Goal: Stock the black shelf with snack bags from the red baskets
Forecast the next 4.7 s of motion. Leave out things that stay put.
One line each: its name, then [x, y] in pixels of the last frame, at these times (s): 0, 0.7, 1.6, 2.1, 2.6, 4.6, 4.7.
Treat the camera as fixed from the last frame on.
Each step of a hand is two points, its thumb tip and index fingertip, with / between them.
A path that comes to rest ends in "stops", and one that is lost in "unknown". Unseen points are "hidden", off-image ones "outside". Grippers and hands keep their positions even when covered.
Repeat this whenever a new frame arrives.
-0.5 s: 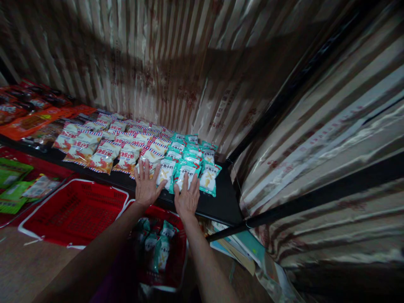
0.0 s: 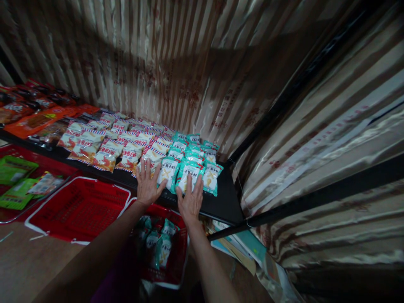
left hand: [165, 180]/[160, 165] [162, 181]/[159, 166] [222, 192]/[216, 181] [221, 190]/[214, 179] [219, 191]/[212, 180] stops
right hand: [179, 187]/[190, 175] [197, 199]/[208, 187] [219, 178]/[224, 174] [216, 176]/[220, 170] [223, 171]/[223, 168] unknown

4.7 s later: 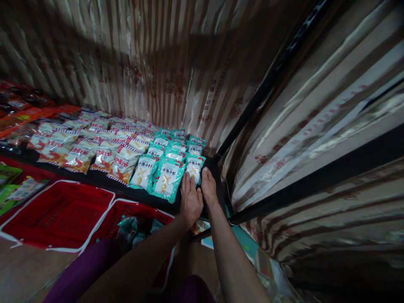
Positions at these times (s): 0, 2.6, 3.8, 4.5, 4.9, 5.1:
teal and white snack bag: hidden [153, 239] outside outside outside outside
left hand: [198, 190]/[194, 176] [141, 232]/[143, 228] outside outside outside outside

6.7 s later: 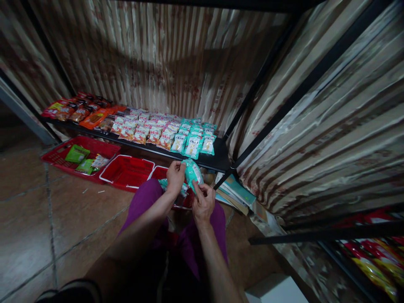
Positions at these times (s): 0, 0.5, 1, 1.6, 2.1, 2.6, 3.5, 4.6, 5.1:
teal and white snack bag: [193, 174] [189, 176] [187, 176] [187, 181] [187, 180] [192, 178] [190, 178] [198, 181] [207, 173]
left hand: [184, 164]/[183, 166] [178, 163]/[177, 164] [175, 164]/[173, 165] [184, 165]/[183, 166] [183, 161]/[181, 165] [185, 169]/[184, 170] [191, 173]/[188, 174] [194, 182]/[192, 182] [202, 177]/[199, 173]
right hand: [200, 193]/[193, 181] [191, 194]/[183, 186] [201, 185]/[200, 183] [197, 189]/[196, 191] [199, 188]/[198, 189] [205, 189]/[203, 191] [199, 192]/[195, 181] [203, 189]/[203, 185] [208, 182]/[212, 180]

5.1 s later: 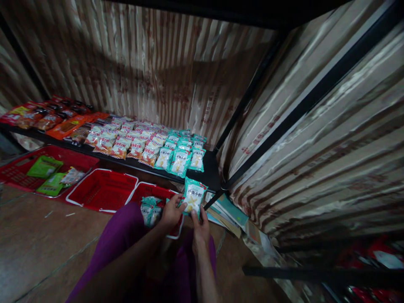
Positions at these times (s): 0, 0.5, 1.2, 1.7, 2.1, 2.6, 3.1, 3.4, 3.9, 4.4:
teal and white snack bag: [193, 197] [208, 169] [201, 162] [200, 163] [201, 163] [201, 162] stops
left hand: [186, 203]/[184, 197] [201, 177]/[198, 168] [200, 173]/[199, 167] [198, 175]/[197, 168] [197, 178]/[198, 167] stops
right hand: [194, 210]/[199, 204] [208, 179]/[211, 176] [202, 171]/[203, 169] [202, 171]/[204, 169] [208, 162]/[208, 162] [204, 156]/[207, 155] [204, 156]/[209, 157] [204, 155]/[212, 156] [204, 156]/[208, 155] [201, 159]/[202, 159]

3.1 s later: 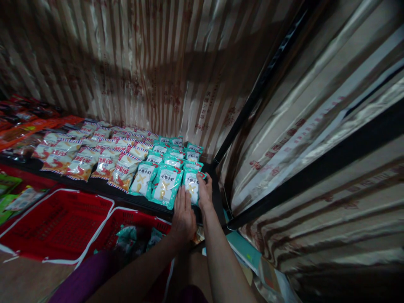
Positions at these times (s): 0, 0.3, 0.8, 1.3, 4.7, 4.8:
teal and white snack bag: [192, 185] [192, 184] [191, 183] [191, 183] [184, 191] [184, 191]
teal and white snack bag: hidden hidden hidden hidden [140, 288] outside
left hand: [189, 209]/[189, 191] [189, 208]/[188, 190] [189, 209]/[188, 190] [189, 209]/[188, 191] [135, 254]/[128, 265] [128, 273]/[124, 277]
right hand: [199, 174]/[206, 173] [199, 173]/[209, 172] [198, 173]/[204, 171] [195, 178]/[196, 176] [163, 269]/[163, 256] [161, 293]/[163, 276]

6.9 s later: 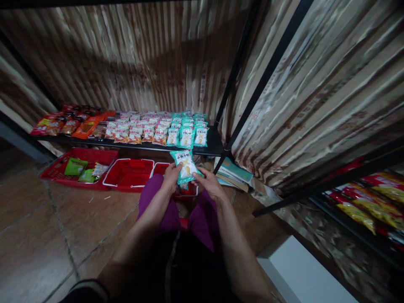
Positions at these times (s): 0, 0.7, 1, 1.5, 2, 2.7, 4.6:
teal and white snack bag: [186, 167] [189, 164] [187, 164] [188, 158] [179, 160] [181, 165] [193, 163]
left hand: [185, 162]/[183, 164] [189, 166]/[185, 163] [187, 167]/[181, 162] [187, 158]/[186, 156] [174, 152]/[176, 153] [175, 153]/[177, 155] [190, 168]/[190, 168]
right hand: [193, 174]/[192, 168] [195, 172]/[195, 166] [194, 172]/[196, 165] [196, 173]/[194, 161] [192, 170]/[195, 161] [190, 173]/[191, 168] [202, 156]/[201, 156]

